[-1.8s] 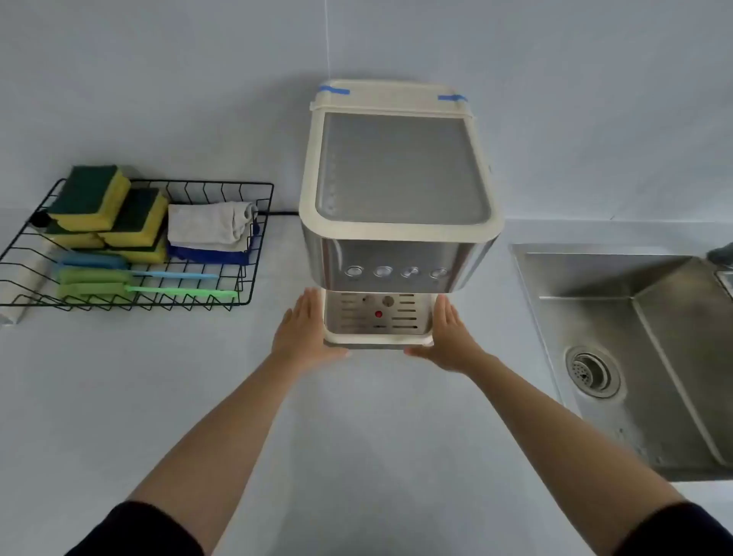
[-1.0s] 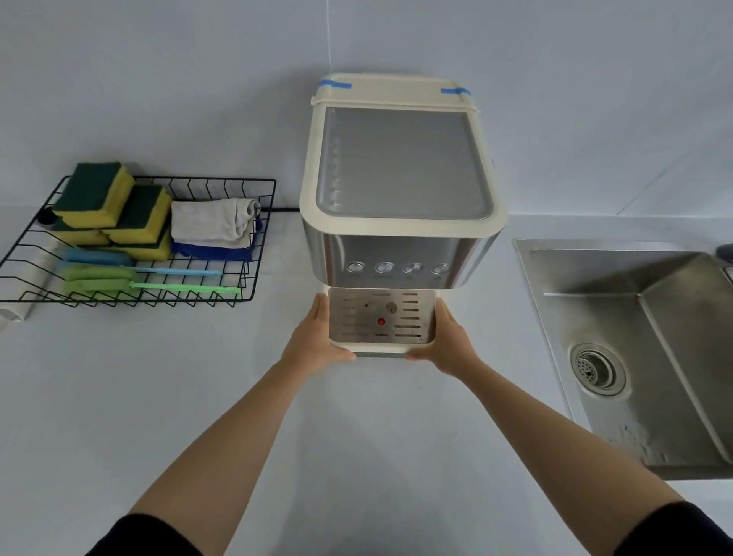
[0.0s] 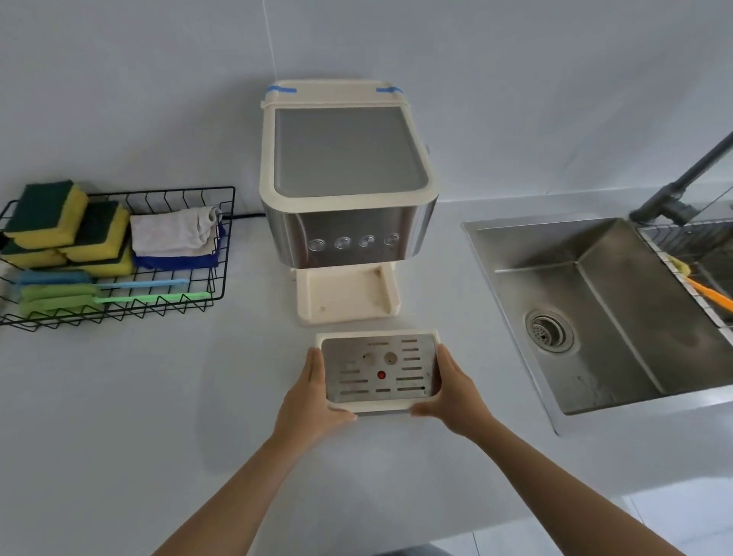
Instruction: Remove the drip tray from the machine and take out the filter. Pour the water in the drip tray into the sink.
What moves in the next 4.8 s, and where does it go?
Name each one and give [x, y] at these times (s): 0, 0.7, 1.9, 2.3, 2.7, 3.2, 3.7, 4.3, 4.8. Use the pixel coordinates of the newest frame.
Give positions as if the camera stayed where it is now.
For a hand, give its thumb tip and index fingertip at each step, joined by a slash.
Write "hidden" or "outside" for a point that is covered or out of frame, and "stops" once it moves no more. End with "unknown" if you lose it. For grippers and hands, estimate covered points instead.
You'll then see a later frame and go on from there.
cream plastic drip tray: [379, 371] [467, 380] [471, 391] [471, 391] [471, 391] [471, 391] [471, 391] [473, 387] [491, 364]
slotted metal filter plate: [379, 368] [473, 377] [477, 384] [477, 362] [460, 307] [454, 317] stops
left hand: [358, 411]/[317, 339] [459, 421]/[404, 351] [486, 419]/[462, 384] [484, 393]/[461, 358] [461, 331]/[445, 307] [455, 334]/[440, 316] [414, 362]/[395, 343] [433, 393]/[418, 383] [447, 370]/[439, 348]
right hand: [406, 410]/[419, 352] [506, 415]/[509, 359] [494, 407]/[474, 375] [494, 385]/[475, 350] [475, 328]/[461, 299] [470, 333]/[457, 309] [508, 339]/[503, 311] [527, 372]/[520, 371] [556, 349]/[542, 345]

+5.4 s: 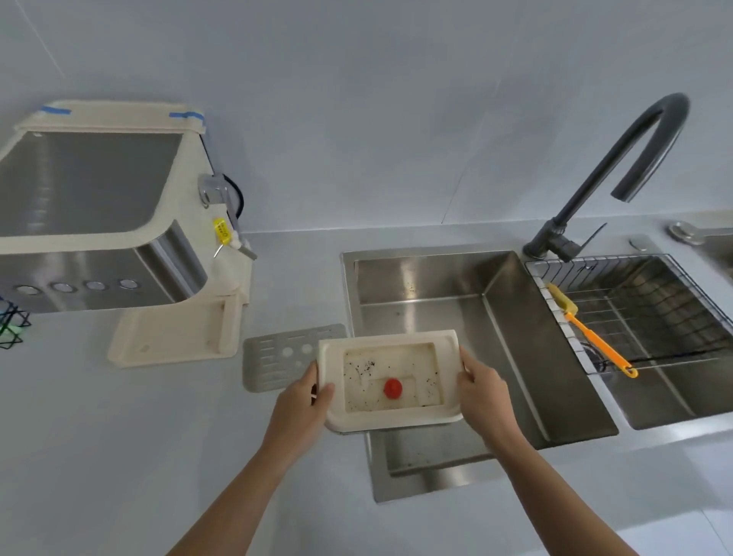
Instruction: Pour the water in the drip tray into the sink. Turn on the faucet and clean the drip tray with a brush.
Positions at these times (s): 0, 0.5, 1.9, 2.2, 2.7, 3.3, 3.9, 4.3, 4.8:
cream plastic drip tray: [391, 379] [481, 369] [455, 327] [462, 338] [454, 341] [458, 316] [486, 321] [489, 302] [492, 298]
left hand: [330, 378]/[333, 358] [433, 367]/[423, 345] [464, 250]/[467, 258] [478, 262]/[489, 265] [470, 268]/[481, 270] [436, 282]/[411, 277] [443, 322]/[440, 327] [451, 299]/[450, 300] [455, 295]/[452, 296]
right hand: [465, 372]/[441, 348] [547, 359]/[517, 346] [469, 382]/[448, 373] [458, 396]/[445, 389] [453, 399]/[438, 392] [510, 345]/[490, 330] [547, 302]/[532, 301] [598, 211]/[596, 232] [573, 247]/[577, 247]

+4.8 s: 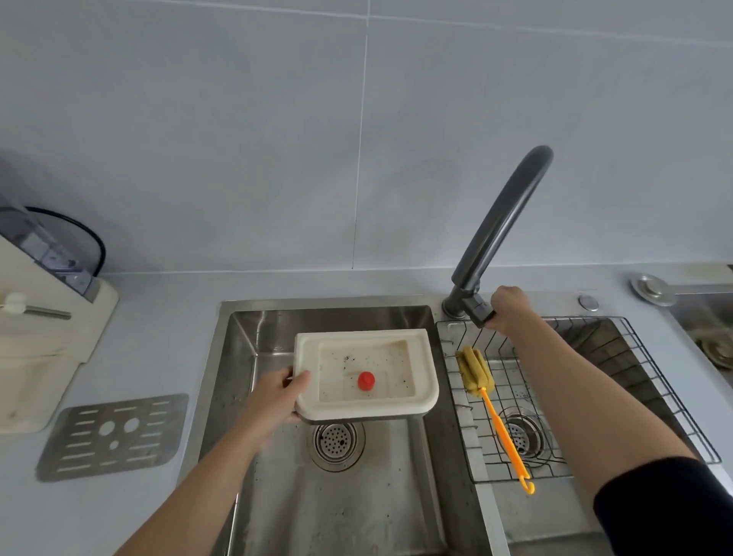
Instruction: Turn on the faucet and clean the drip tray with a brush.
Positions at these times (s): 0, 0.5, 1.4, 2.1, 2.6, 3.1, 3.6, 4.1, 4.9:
cream plastic drip tray: [365, 374] [374, 378] [381, 379] [363, 365] [373, 366] [372, 356] [418, 358] [462, 356] [440, 365]
yellow sponge brush with orange handle: [494, 416] [494, 416] [494, 416] [498, 391] [475, 382] [483, 408] [477, 381] [488, 380] [471, 393]
left hand: [308, 372]/[313, 370] [316, 374]/[322, 374] [323, 373]/[329, 371] [306, 365]/[314, 359] [314, 363]/[322, 357] [318, 358]/[324, 352] [361, 355]/[369, 351] [402, 347]/[412, 344] [379, 349]/[387, 337]
right hand: [482, 311]/[489, 310] [488, 321]/[498, 318] [494, 312]/[484, 320] [513, 422]/[515, 439] [498, 426]/[492, 402] [508, 466]/[497, 427] [532, 454]/[496, 392] [534, 453]/[506, 382] [565, 527]/[503, 440]

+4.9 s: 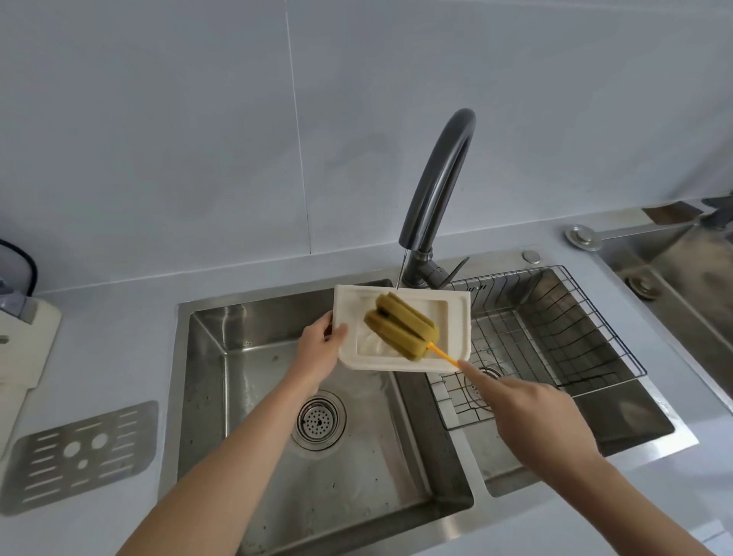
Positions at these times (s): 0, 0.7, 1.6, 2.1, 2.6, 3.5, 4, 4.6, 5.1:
cream plastic drip tray: [403, 329] [340, 316] [339, 305] [385, 298] [436, 297] [346, 291] [327, 302] [323, 302] [359, 309]
yellow sponge brush with orange handle: [433, 347] [418, 331] [420, 333] [405, 317] [449, 339] [424, 313] [412, 340] [488, 348] [464, 361]
left hand: [345, 323]/[351, 311] [285, 316]/[285, 301] [286, 311]/[283, 290] [328, 305]/[330, 290] [379, 294]/[383, 285] [298, 292]/[293, 272] [276, 305]/[257, 274] [277, 313]/[254, 280] [295, 319]/[300, 306]
right hand: [523, 445]/[465, 383] [512, 412]/[459, 361] [491, 396]/[445, 347] [481, 414]/[446, 355] [543, 425]/[493, 371] [473, 351]/[445, 305] [469, 371]/[433, 329] [512, 377]/[497, 359] [471, 373]/[464, 377]

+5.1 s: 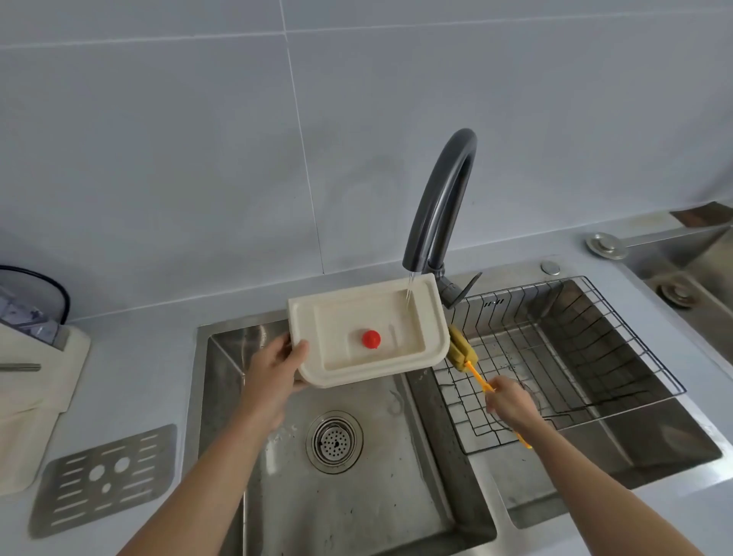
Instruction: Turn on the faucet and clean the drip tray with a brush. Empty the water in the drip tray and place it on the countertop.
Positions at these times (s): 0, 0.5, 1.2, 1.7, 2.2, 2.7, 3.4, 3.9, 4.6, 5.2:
cream plastic drip tray: [369, 330] [368, 338] [366, 356] [305, 400] [253, 440] [261, 454] [272, 441] [284, 485] [319, 466] [317, 413]
left hand: [305, 342]/[309, 329] [307, 347]/[313, 342] [305, 363]/[310, 359] [239, 394]/[244, 392] [220, 374]/[207, 383] [279, 354]/[256, 368] [290, 357]/[264, 376] [258, 412]/[245, 429] [254, 433]/[251, 454] [242, 425]/[254, 425]
right hand: [490, 393]/[483, 397] [455, 343]/[479, 304] [444, 281]/[464, 268] [367, 421]/[358, 399] [300, 493]/[285, 496] [251, 538]/[226, 529] [278, 516]/[252, 523] [313, 537]/[300, 538] [369, 457]/[367, 472] [385, 396]/[373, 393]

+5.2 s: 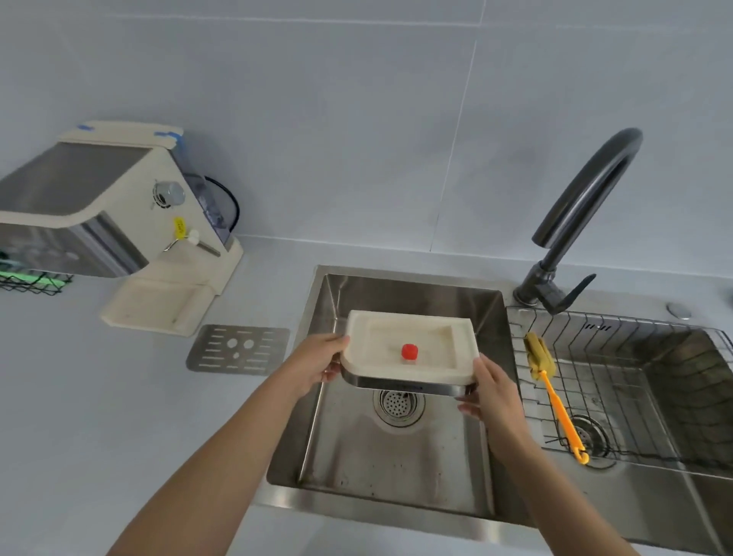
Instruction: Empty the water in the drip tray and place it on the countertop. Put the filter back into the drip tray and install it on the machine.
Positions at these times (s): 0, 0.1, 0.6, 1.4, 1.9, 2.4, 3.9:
cream plastic drip tray: [409, 351] [401, 354] [294, 389] [186, 414] stops
slotted metal filter plate: [238, 350] [238, 350] [238, 350] [238, 350] [238, 350] [241, 351] [185, 400]
left hand: [348, 340]/[356, 342] [338, 343]/[347, 342] [227, 387]/[242, 387] [124, 403]/[127, 410] [146, 363]/[155, 359] [206, 371]/[226, 324] [153, 386]/[140, 374]
right hand: [473, 357]/[463, 351] [463, 366]/[459, 349] [351, 412]/[338, 390] [236, 442]/[241, 440] [258, 395]/[275, 373] [263, 375]/[278, 327] [233, 409]/[242, 402]

